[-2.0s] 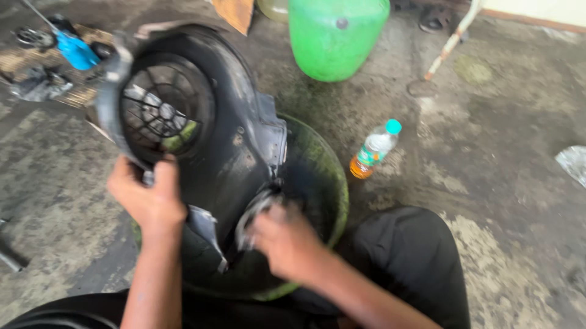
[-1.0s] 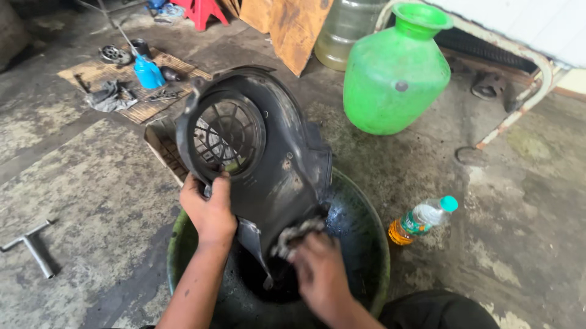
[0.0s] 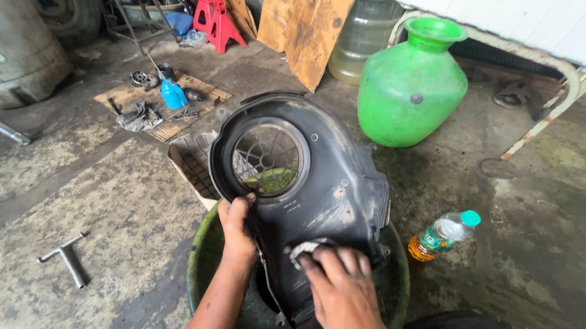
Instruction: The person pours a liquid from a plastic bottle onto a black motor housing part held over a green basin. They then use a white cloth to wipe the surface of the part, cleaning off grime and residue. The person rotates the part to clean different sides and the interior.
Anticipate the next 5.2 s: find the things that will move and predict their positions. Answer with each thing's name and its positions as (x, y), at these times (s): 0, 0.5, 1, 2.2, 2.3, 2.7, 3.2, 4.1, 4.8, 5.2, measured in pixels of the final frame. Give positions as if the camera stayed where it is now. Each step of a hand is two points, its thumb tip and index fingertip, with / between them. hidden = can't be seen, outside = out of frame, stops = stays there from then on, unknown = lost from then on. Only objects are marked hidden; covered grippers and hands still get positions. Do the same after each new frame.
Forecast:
black plastic motor housing with round grille: (300, 201) (308, 201) (335, 242) (375, 259) (393, 255) (441, 270) (396, 266) (330, 247) (330, 238) (332, 245)
grease-stained white cloth: (309, 250) (314, 262) (411, 171) hidden hidden (373, 182) (370, 186) (360, 203) (343, 213) (363, 192)
left hand: (245, 199)/(251, 189) (249, 196)/(260, 191) (293, 203)/(300, 212) (283, 188)/(306, 222) (284, 213)/(309, 246) (313, 250)/(351, 269) (291, 231)/(319, 244) (275, 227)/(290, 255) (292, 223)/(292, 254) (303, 232)/(300, 226)
right hand: (312, 284)/(302, 256) (316, 285)/(310, 271) (416, 161)/(427, 156) (401, 199)/(408, 197) (402, 198)/(409, 196) (399, 212)/(404, 208) (444, 211)/(452, 206) (370, 216)/(370, 213) (355, 237)/(358, 221) (380, 206)/(384, 195)

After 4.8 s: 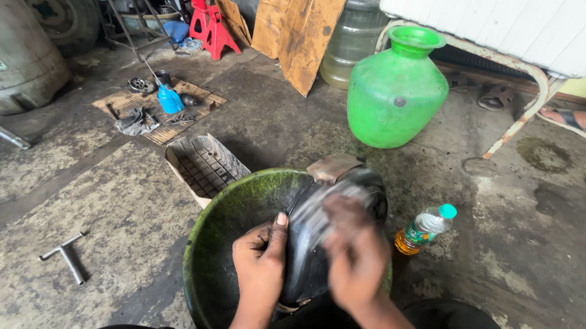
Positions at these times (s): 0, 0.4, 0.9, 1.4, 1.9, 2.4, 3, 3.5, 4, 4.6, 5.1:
black plastic motor housing with round grille: (319, 233) (318, 239) (318, 181) (279, 211) (260, 219) (265, 209) (278, 203) (293, 197) (269, 177) (284, 187) (273, 177)
grease-stained white cloth: (328, 208) (345, 189) (306, 239) (356, 198) (308, 207) (343, 198) (290, 233) (295, 217) (310, 213) (351, 184) (352, 197)
left hand: (283, 219)/(284, 249) (292, 227)/(289, 221) (275, 228)/(278, 218) (280, 220)/(274, 198) (236, 208)/(231, 201) (241, 211)/(238, 201) (278, 228)/(277, 217) (303, 243)/(300, 225) (298, 254)/(295, 223) (309, 289)/(319, 235) (289, 240)/(282, 219)
right hand: (339, 230)/(341, 216) (360, 201)/(363, 192) (308, 280)/(309, 276) (373, 203)/(372, 183) (327, 214)/(326, 203) (360, 210)/(362, 203) (304, 251)/(294, 240) (318, 231)/(305, 219) (317, 236)/(319, 217) (351, 201)/(359, 185) (354, 211)/(360, 205)

